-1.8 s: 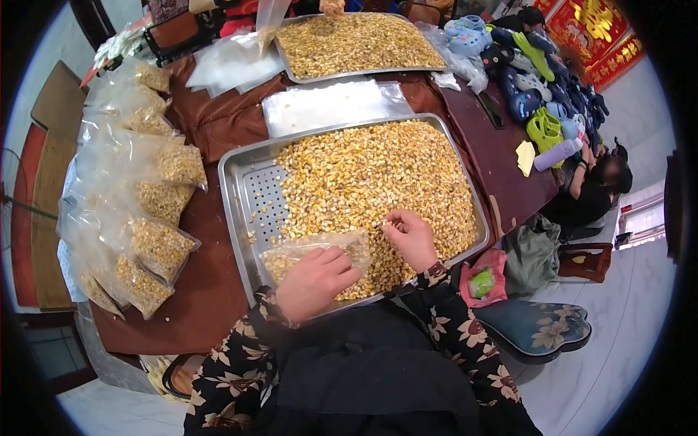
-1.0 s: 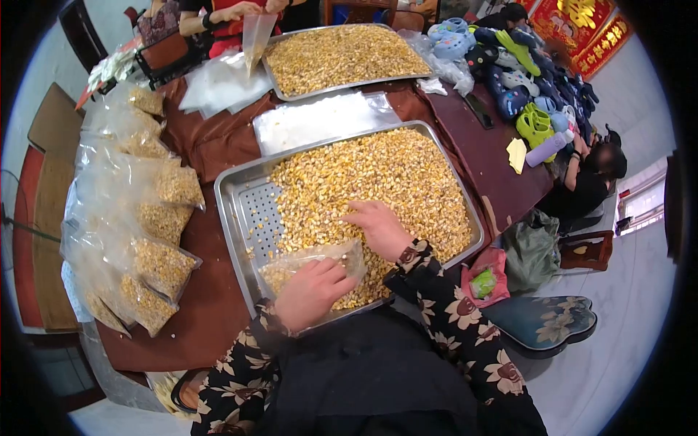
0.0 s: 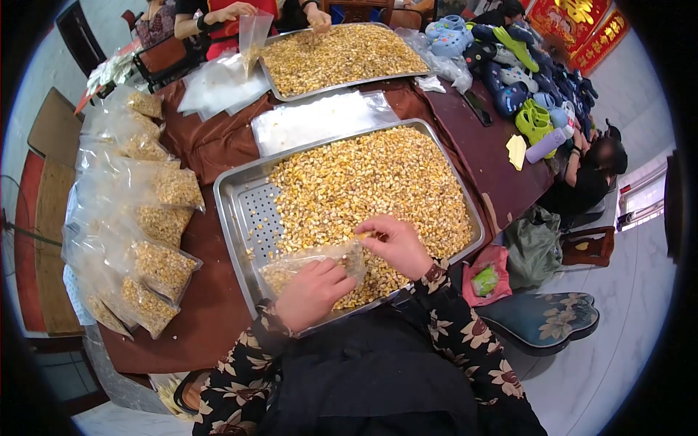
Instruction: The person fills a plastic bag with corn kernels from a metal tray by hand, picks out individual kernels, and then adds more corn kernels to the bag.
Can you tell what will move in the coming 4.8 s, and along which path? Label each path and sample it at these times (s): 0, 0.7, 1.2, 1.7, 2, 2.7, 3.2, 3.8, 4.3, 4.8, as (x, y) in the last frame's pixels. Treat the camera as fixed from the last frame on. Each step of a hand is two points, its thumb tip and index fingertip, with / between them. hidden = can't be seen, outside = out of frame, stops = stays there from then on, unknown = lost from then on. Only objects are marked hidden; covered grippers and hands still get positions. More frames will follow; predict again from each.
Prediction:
clear plastic bag partly filled with corn: (312, 269) (312, 270) (312, 269) (320, 269) (330, 271) (298, 310) (318, 315) (334, 300) (337, 270) (336, 267)
left hand: (340, 292)/(351, 284) (337, 293)/(352, 282) (338, 292)/(351, 283) (344, 294)/(358, 287) (330, 293)/(343, 287) (291, 323)/(287, 312) (314, 324)/(301, 321) (311, 322)/(292, 276) (331, 297)/(329, 267) (354, 274)/(328, 239)
right hand: (365, 241)/(359, 231) (375, 243)/(376, 221) (372, 233)/(370, 231) (367, 250)/(358, 241) (360, 271)/(354, 263) (330, 299)/(326, 293) (339, 317)/(339, 313) (376, 288)/(369, 281) (344, 159)/(344, 149) (348, 180)/(352, 174)

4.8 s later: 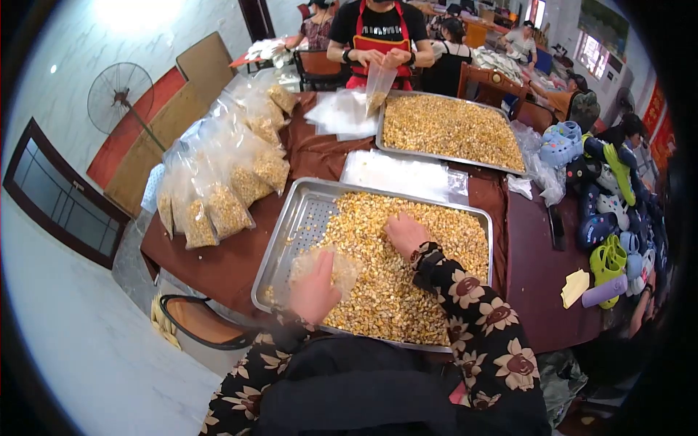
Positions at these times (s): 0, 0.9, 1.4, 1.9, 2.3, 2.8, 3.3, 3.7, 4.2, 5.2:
clear plastic bag partly filled with corn: (321, 274) (340, 268) (333, 264) (325, 263) stops
handful of corn kernels: (395, 226) (438, 247) (431, 257) (369, 254) (410, 250) (402, 255) (392, 252) (380, 255) (400, 254) hidden
left hand: (331, 288)/(329, 252) (345, 284)/(346, 244) (342, 287)/(355, 254) (346, 283)/(340, 240) stops
right hand: (385, 229)/(393, 227) (440, 233)/(435, 233) (439, 242)/(435, 245) (374, 238)/(367, 247) (422, 234)/(416, 239) (411, 241)/(406, 246) (402, 238)/(398, 246) (391, 240)/(379, 243) (408, 238)/(397, 240) (375, 244)/(375, 237)

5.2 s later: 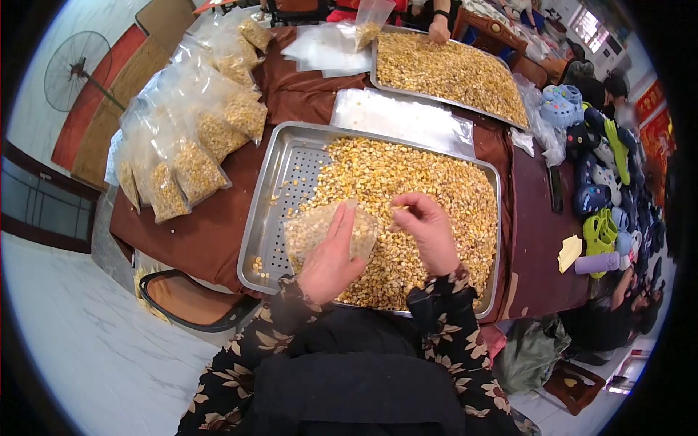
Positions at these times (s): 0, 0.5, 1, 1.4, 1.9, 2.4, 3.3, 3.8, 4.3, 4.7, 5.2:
right hand: (396, 211)/(394, 200) (413, 218)/(417, 202) (419, 224)/(421, 215) (380, 227)/(376, 217) (421, 233)/(427, 213) (413, 227)/(416, 216) (398, 239)/(401, 223) (379, 226)/(381, 211) (393, 227)/(396, 211) (376, 244)/(379, 227) (379, 225)/(378, 214)

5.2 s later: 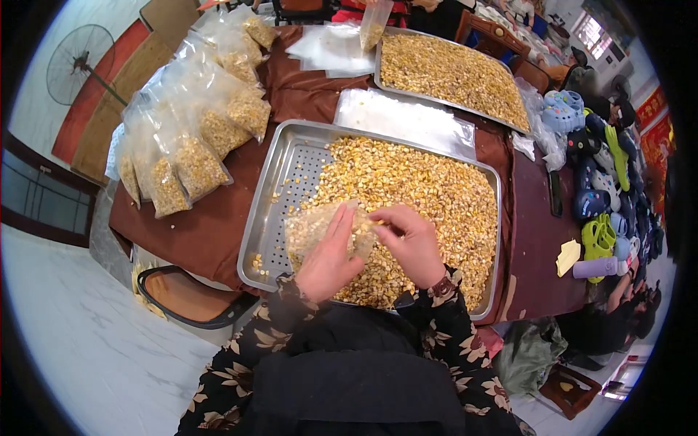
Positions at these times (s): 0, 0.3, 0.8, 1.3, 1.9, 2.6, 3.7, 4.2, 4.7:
right hand: (381, 224)/(380, 213) (401, 223)/(400, 211) (392, 243)/(395, 229) (375, 235)/(368, 220) (402, 253)/(407, 230) (373, 235)/(369, 217) (400, 229)/(400, 225) (393, 221)/(386, 212) (392, 246)/(392, 231)

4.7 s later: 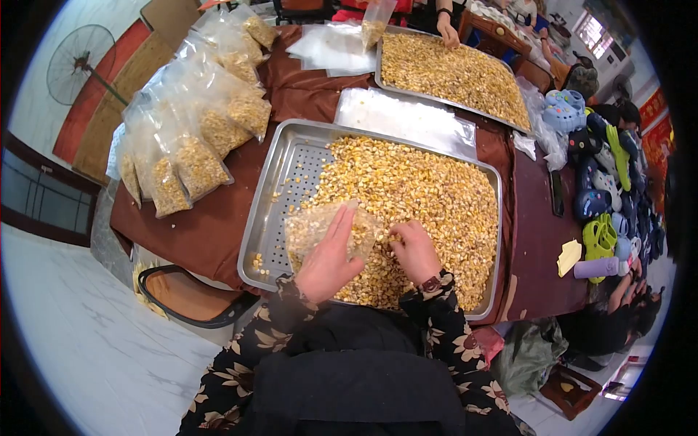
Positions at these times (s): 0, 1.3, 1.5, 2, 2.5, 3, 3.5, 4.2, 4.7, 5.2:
right hand: (392, 246)/(393, 231) (397, 254)/(403, 233) (401, 245)/(402, 235) (378, 237)/(375, 216) (421, 252)/(434, 230) (406, 246)/(410, 237) (380, 218)/(382, 202) (401, 218)/(402, 208) (383, 228)/(376, 213) (382, 250)/(388, 229)

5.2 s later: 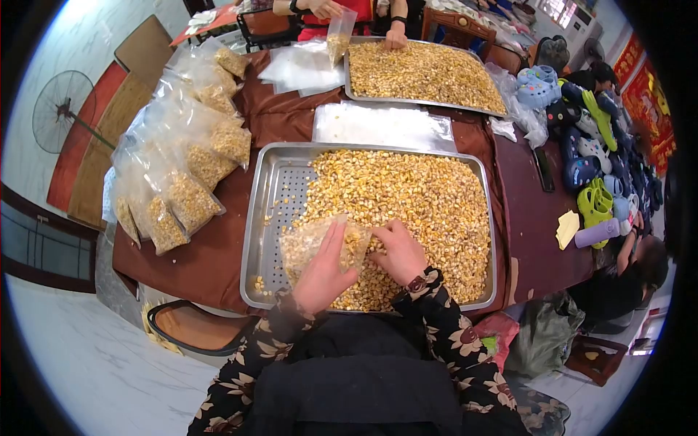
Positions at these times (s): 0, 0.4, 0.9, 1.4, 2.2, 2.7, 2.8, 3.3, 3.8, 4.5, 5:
clear plastic bag partly filled with corn: (323, 247) (322, 248) (322, 249) (327, 245) (350, 250) (345, 250) (345, 252) (333, 250) (294, 243) (250, 226) (280, 231)
left hand: (354, 270)/(339, 221) (354, 271)/(340, 222) (349, 269)/(339, 220) (347, 271)/(337, 220) (344, 264)/(344, 225) (342, 264)/(334, 216) (343, 266)/(337, 218) (339, 264)/(344, 226) (327, 264)/(324, 217) (263, 252)/(268, 201) (304, 249)/(302, 200)
right hand: (374, 254)/(378, 233) (388, 233)/(390, 229) (377, 259)/(378, 226) (394, 237)/(391, 236) (377, 257)/(386, 235) (385, 235)/(386, 233) (383, 226)/(383, 221) (363, 225)/(357, 222) (324, 248)/(327, 238) (272, 244)/(268, 221) (359, 189)/(359, 177)

